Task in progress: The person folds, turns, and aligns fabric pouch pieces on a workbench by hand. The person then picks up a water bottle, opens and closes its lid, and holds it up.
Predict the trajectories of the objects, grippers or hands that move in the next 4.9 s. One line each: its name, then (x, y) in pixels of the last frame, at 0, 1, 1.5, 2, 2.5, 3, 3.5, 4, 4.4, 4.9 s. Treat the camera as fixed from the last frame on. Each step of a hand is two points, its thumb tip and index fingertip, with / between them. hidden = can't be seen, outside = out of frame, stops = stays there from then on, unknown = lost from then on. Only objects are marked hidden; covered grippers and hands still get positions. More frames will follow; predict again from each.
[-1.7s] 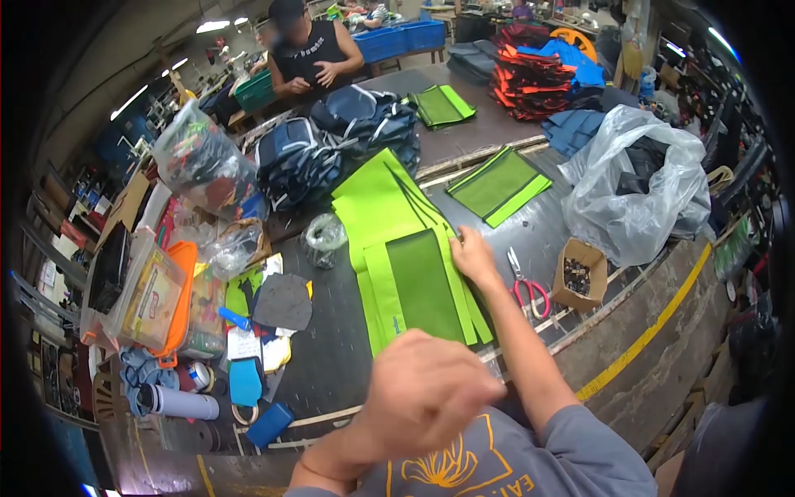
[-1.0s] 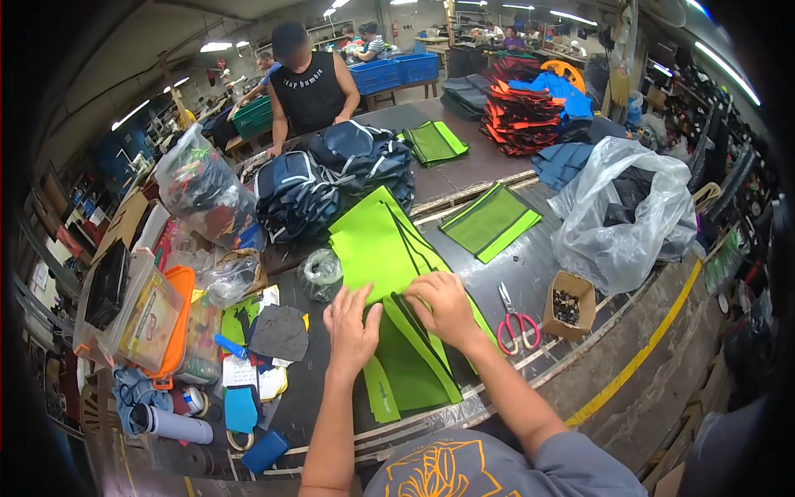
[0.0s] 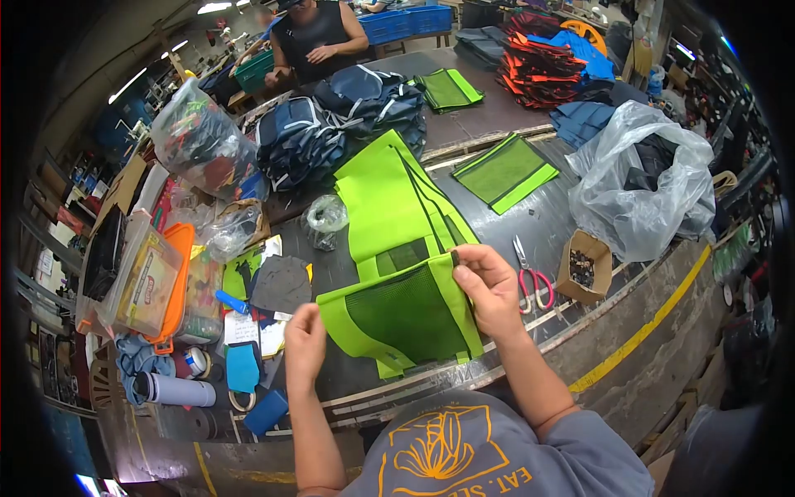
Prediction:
lime green mesh zipper pouch: (397, 311) (422, 300) (412, 332) (377, 319) (384, 335) (385, 326) (395, 350) (400, 354) (399, 345) (401, 332)
left hand: (318, 310)/(320, 306) (371, 326)/(369, 310) (419, 330)/(420, 315) (412, 315)/(404, 295) (441, 336)/(432, 309) (434, 318)/(428, 299) (435, 340)/(434, 310) (443, 361)/(440, 324) (444, 340)/(439, 304) (432, 313)/(440, 288)
right hand: (456, 271)/(450, 250) (479, 258)/(482, 229) (462, 275)/(461, 239) (468, 300)/(458, 293) (466, 313)/(456, 307) (471, 318)/(465, 312) (459, 331)/(452, 324) (474, 328)/(458, 323) (477, 322)/(453, 318) (464, 319)/(455, 298)

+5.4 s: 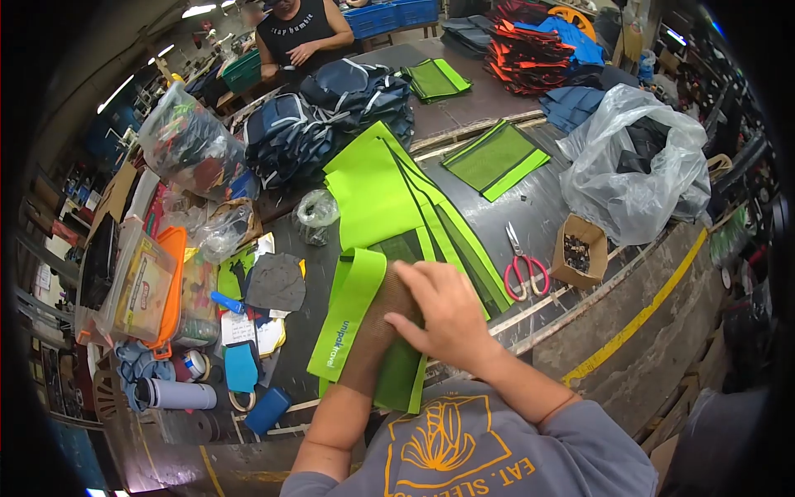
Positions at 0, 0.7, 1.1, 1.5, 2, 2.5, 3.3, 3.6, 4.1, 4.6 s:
lime green mesh zipper pouch: (370, 329) (411, 339) (390, 287) (397, 254) (394, 242) (396, 241) (412, 267) (401, 302) (407, 314) (416, 327)
left hand: (410, 286)/(406, 268) (402, 325)/(397, 310) (387, 305)/(378, 300) (414, 290)/(405, 291) (434, 299)/(428, 289) (436, 297)/(430, 291) (406, 350)/(386, 348) (410, 367)/(366, 361) (433, 380)/(389, 375) (441, 376)/(401, 370)
right hand: (390, 328)/(400, 272) (452, 263)/(454, 278) (476, 240)/(483, 218) (430, 284)/(433, 252) (425, 279)/(424, 264) (445, 266)/(435, 259) (435, 272)/(486, 207) (435, 300)/(449, 247) (423, 317)/(416, 281) (414, 300)/(410, 285)

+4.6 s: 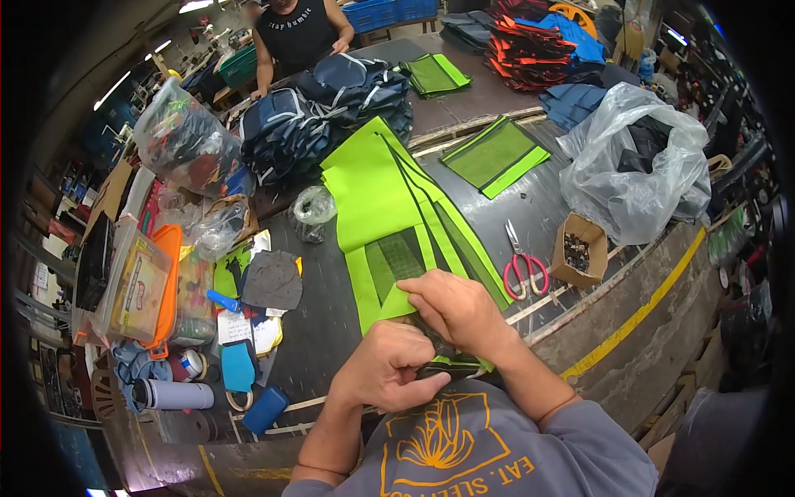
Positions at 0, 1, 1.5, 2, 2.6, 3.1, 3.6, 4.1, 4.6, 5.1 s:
lime green mesh zipper pouch: (416, 329) (440, 362) (404, 378) (450, 273) (440, 315) (437, 336) (457, 307) (438, 291) stops
left hand: (441, 379)/(400, 374) (405, 310)/(401, 319) (365, 281)/(369, 293) (356, 281)/(380, 258) (413, 312)/(419, 291) (391, 324)/(395, 295) (418, 335)/(420, 318) (404, 296)/(397, 288) (403, 297)/(396, 290) (406, 300)/(400, 281)
right hand: (414, 302)/(409, 286) (441, 311)/(441, 290) (470, 293)/(442, 303) (533, 225)/(485, 231) (453, 321)/(457, 256) (454, 344)/(456, 299) (496, 261)/(508, 243) (412, 259)/(423, 219) (409, 274)/(423, 230) (418, 273)/(434, 235)

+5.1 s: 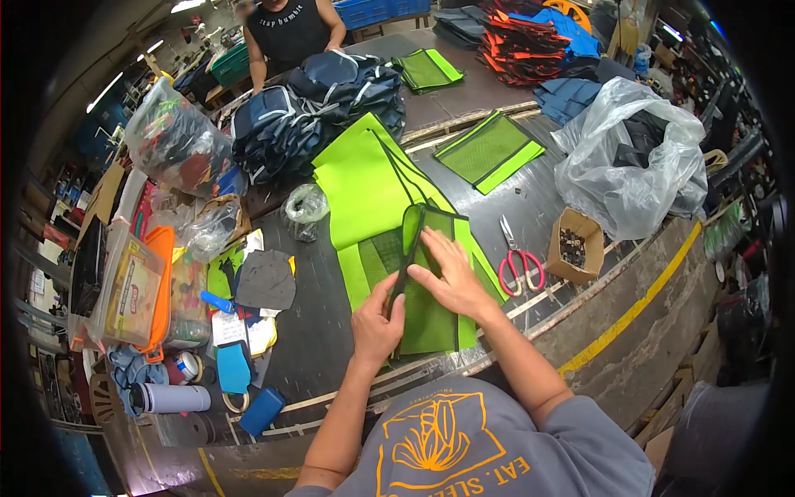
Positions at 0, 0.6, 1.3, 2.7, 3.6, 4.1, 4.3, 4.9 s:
lime green mesh zipper pouch: (435, 286) (404, 275) (416, 316) (415, 311) (480, 149) stops
lime green mesh panel with zipper: (375, 224) (375, 224) (375, 224) (375, 224) (375, 224) (399, 243) (393, 242) (393, 223)
left hand: (400, 299)/(394, 279) (384, 282)/(368, 250) (396, 325)/(392, 304) (339, 293)/(332, 274) (374, 308)/(353, 283) (372, 327)/(372, 302) (376, 321)/(373, 299) (360, 305)/(328, 268)
right hand: (411, 271)/(427, 232) (435, 285)/(423, 268) (442, 309)/(442, 294) (464, 300)/(462, 290) (458, 226)/(461, 212) (422, 222)/(431, 205) (420, 223)/(428, 206) (432, 272)/(430, 263)

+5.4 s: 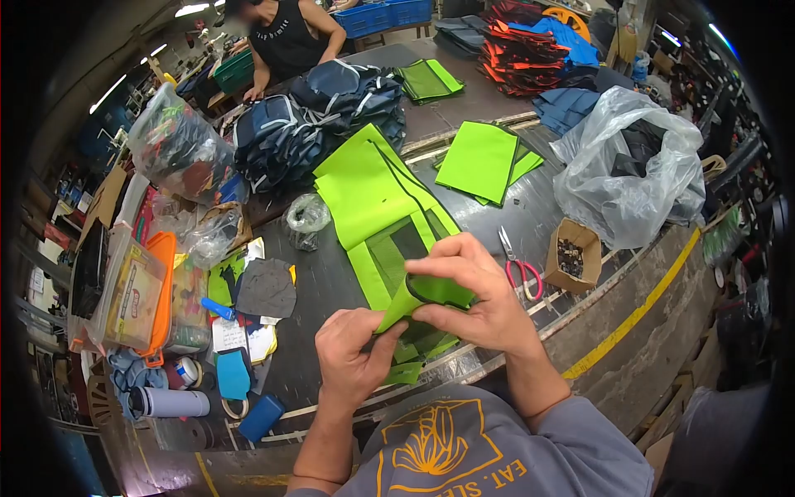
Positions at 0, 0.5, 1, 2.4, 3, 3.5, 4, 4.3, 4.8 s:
lime green mesh panel with zipper: (416, 304) (411, 326) (424, 332) (446, 342) (393, 321) (405, 317) (407, 316) (407, 317) (413, 321)
left hand: (400, 325)/(397, 313) (405, 318)/(401, 312) (417, 329)/(399, 331) (401, 333)/(407, 308) (303, 300)/(305, 290) (314, 304)/(314, 293) (311, 314)/(315, 305) (308, 324)/(307, 315) (309, 341)/(311, 329)
right hand: (427, 306)/(426, 276) (422, 323)/(424, 299) (422, 315)/(431, 299) (466, 308)/(468, 297) (478, 291)/(482, 283) (470, 276)/(469, 259) (477, 270)/(477, 249) (481, 275)/(479, 258) (491, 273)/(492, 256)

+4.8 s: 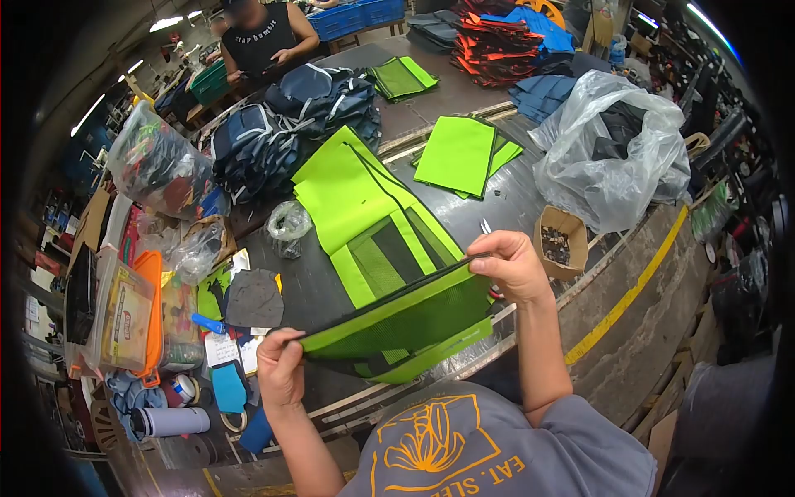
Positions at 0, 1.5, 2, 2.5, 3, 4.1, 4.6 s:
lime green mesh panel with zipper: (395, 323) (307, 312) (346, 323) (348, 313) stops
small black zipper slider: hidden hidden hidden hidden hidden (492, 225) (402, 254)
left hand: (296, 350)/(297, 337) (301, 333)/(286, 342) (384, 312)/(373, 316) (388, 287)/(389, 284) (387, 273)/(387, 266) (389, 269)/(392, 265) (386, 272)/(393, 272)
right hand: (472, 268)/(472, 251) (488, 250)/(485, 242) (490, 255)/(491, 244) (415, 289)/(410, 281) (549, 235)/(550, 225) (493, 230)/(494, 222) (406, 254)/(401, 243)

